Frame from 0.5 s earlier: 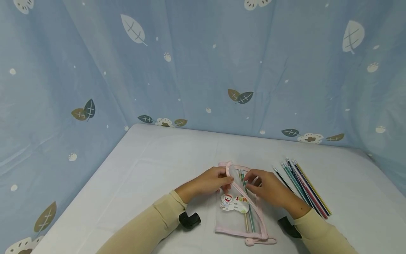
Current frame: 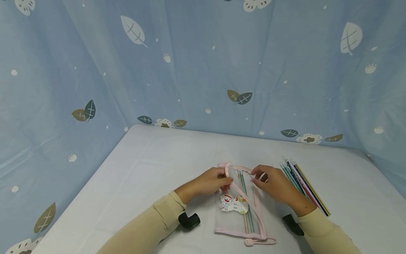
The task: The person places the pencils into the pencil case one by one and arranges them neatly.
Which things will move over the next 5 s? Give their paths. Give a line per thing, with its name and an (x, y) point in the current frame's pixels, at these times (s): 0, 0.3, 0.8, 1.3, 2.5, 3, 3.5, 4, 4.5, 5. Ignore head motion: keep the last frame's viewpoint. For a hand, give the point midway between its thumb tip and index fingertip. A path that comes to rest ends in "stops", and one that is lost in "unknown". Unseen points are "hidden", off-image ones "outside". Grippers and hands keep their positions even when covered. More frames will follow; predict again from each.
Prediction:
black striped pencil: hidden hidden hidden hidden (289, 193) (287, 190) (286, 188) (284, 187) (277, 185) (268, 182)
right hand: (251, 180) (257, 177) (265, 175) (272, 173) (277, 174) (275, 169) (274, 166) (275, 160) (274, 156) (271, 155)

